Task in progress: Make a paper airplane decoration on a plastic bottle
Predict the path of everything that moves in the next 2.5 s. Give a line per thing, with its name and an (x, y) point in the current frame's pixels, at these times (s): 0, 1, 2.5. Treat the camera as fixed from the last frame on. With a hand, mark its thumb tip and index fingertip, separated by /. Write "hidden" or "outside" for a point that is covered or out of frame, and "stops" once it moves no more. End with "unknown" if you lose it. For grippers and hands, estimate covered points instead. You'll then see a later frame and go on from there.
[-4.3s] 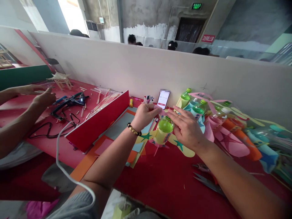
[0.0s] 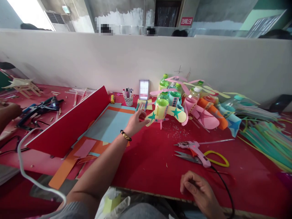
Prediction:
left hand: (150, 121)/(146, 118) (142, 116)/(139, 120) (138, 118)/(135, 109)

